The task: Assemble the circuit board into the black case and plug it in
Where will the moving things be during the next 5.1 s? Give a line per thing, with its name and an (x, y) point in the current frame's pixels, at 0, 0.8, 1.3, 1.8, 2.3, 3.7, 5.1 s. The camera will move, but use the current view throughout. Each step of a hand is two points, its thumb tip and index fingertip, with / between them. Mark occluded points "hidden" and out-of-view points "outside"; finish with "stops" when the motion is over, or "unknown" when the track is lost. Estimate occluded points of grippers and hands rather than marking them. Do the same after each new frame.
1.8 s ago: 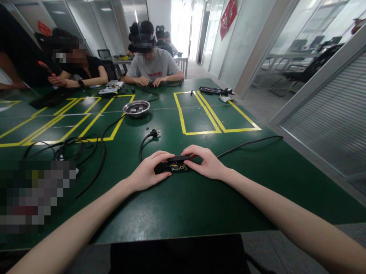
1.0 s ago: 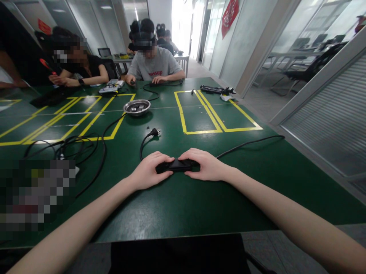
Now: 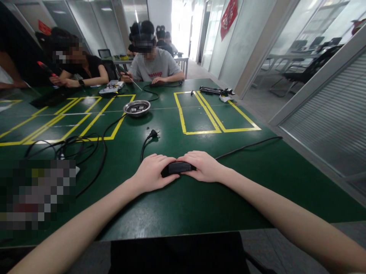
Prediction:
circuit board with black power cord: (180, 167) (180, 168) (179, 167) (182, 155) (236, 120) (236, 129) (235, 128)
black case top half: (180, 166) (180, 167) (179, 165) (182, 153) (236, 118) (239, 123) (234, 124)
black case bottom half: (180, 170) (181, 172) (179, 170) (182, 158) (235, 122) (232, 130) (227, 132)
left hand: (177, 173)/(176, 164) (176, 167)/(177, 169) (178, 175)/(174, 164) (175, 168)/(176, 152) (174, 171)/(178, 163) (175, 173)/(179, 166) (175, 174)/(178, 171)
right hand: (182, 172)/(176, 165) (182, 174)/(173, 164) (182, 174)/(180, 166) (185, 159)/(185, 153) (234, 120)/(236, 123) (244, 125)/(244, 127) (230, 133)/(235, 130)

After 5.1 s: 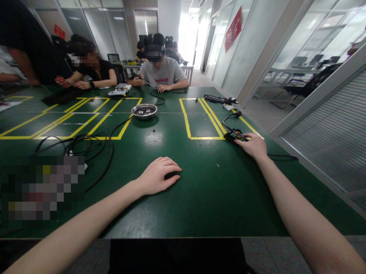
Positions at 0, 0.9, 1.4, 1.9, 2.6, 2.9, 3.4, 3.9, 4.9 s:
circuit board with black power cord: (238, 135) (184, 180) (184, 174) (184, 171) (181, 170) (182, 170) (180, 169) (180, 167) (182, 178)
black case top half: (237, 132) (181, 164) (181, 161) (180, 158) stops
black case bottom half: (230, 139) (186, 186) (185, 182) stops
left hand: (179, 176)/(182, 174) (183, 189)/(181, 176) (181, 191)/(178, 174) (179, 185)/(182, 167) (176, 175)/(180, 166) (175, 170)/(176, 167) (168, 170)/(170, 170) (166, 169)/(168, 168) (167, 180)/(165, 181)
right hand: (233, 140)/(238, 138) (186, 193)/(184, 179) (185, 178)/(185, 170) (187, 175)/(183, 168) (186, 172)/(183, 171) (186, 176)/(183, 172) (188, 174)/(177, 161) (191, 161)/(190, 162) (198, 172)/(214, 174)

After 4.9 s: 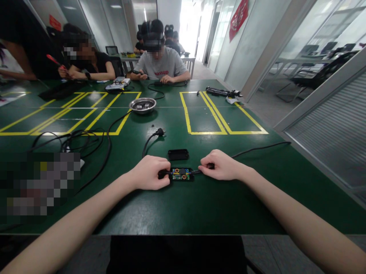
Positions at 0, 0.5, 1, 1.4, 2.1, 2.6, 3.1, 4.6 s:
black case top half: (178, 155) (178, 155) (178, 155) (178, 155) (178, 155) (177, 157) (180, 160) (181, 169)
left hand: (165, 176)/(164, 177) (167, 176)/(168, 177) (167, 174)/(163, 177) (168, 170)/(163, 175) (170, 168)/(164, 174) (170, 160)/(169, 154) (171, 163)/(172, 158) (173, 181)/(173, 166)
right hand: (198, 168)/(214, 171) (193, 172)/(197, 176) (191, 167)/(197, 172) (189, 163)/(192, 167) (187, 160)/(192, 166) (188, 156)/(185, 155) (189, 159)/(182, 155) (189, 178)/(185, 171)

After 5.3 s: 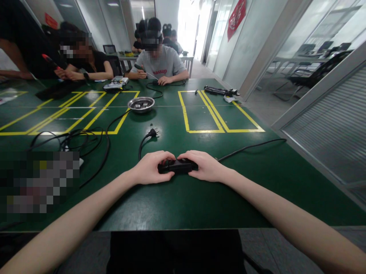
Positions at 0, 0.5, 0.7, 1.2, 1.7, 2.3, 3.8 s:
left hand: (172, 174)/(174, 163) (171, 171)/(173, 166) (172, 171)/(174, 166) (178, 171)/(176, 165) (180, 174)/(175, 168) (182, 176)/(174, 171) (180, 171)/(174, 164)
right hand: (189, 171)/(177, 162) (186, 169)/(177, 162) (186, 169)/(177, 163) (181, 173)/(177, 163) (181, 174)/(180, 167) (181, 175)/(181, 168) (182, 170)/(182, 165)

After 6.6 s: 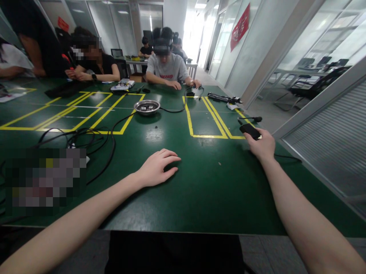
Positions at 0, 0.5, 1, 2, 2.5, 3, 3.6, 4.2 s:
circuit board with black power cord: (250, 132) (248, 136) (245, 139) hidden hidden hidden (195, 165) (187, 175)
black case top half: (250, 130) (251, 133) (251, 135) hidden hidden hidden (185, 165) (184, 170)
black case bottom half: (249, 135) (246, 138) (243, 141) hidden hidden hidden (190, 177) (182, 179)
left hand: (176, 168)/(181, 162) (176, 168)/(180, 163) (176, 169)/(180, 162) (176, 169)/(181, 162) (175, 169)/(180, 164) (176, 170)/(181, 164) (179, 170)/(181, 157) (180, 187)/(177, 176)

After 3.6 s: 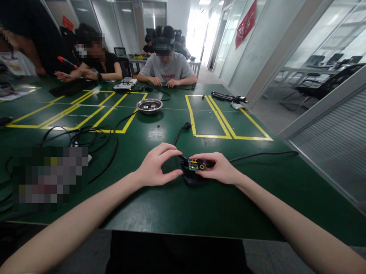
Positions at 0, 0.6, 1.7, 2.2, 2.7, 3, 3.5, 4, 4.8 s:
circuit board with black power cord: (197, 165) (190, 175) (184, 168) (183, 168) (182, 163) (181, 163) (181, 162) stops
black case top half: (188, 165) (186, 170) (183, 155) (181, 155) (182, 152) stops
black case bottom half: (193, 178) (184, 180) (184, 180) (184, 180) (184, 180) (185, 176) (182, 173) stops
left hand: (181, 170)/(183, 157) (182, 188)/(179, 176) (179, 175)/(179, 159) (175, 165)/(176, 160) (174, 166)/(175, 153) (175, 167)/(177, 152) (174, 163)/(176, 149) (173, 162)/(177, 152) (173, 159)/(176, 152)
right hand: (196, 173)/(188, 162) (190, 180)/(186, 171) (184, 176)/(184, 170) (185, 174)/(181, 165) (185, 168)/(185, 156) (186, 166)/(184, 158) (190, 169)/(187, 158) (197, 165)/(197, 162) (196, 160)/(196, 161)

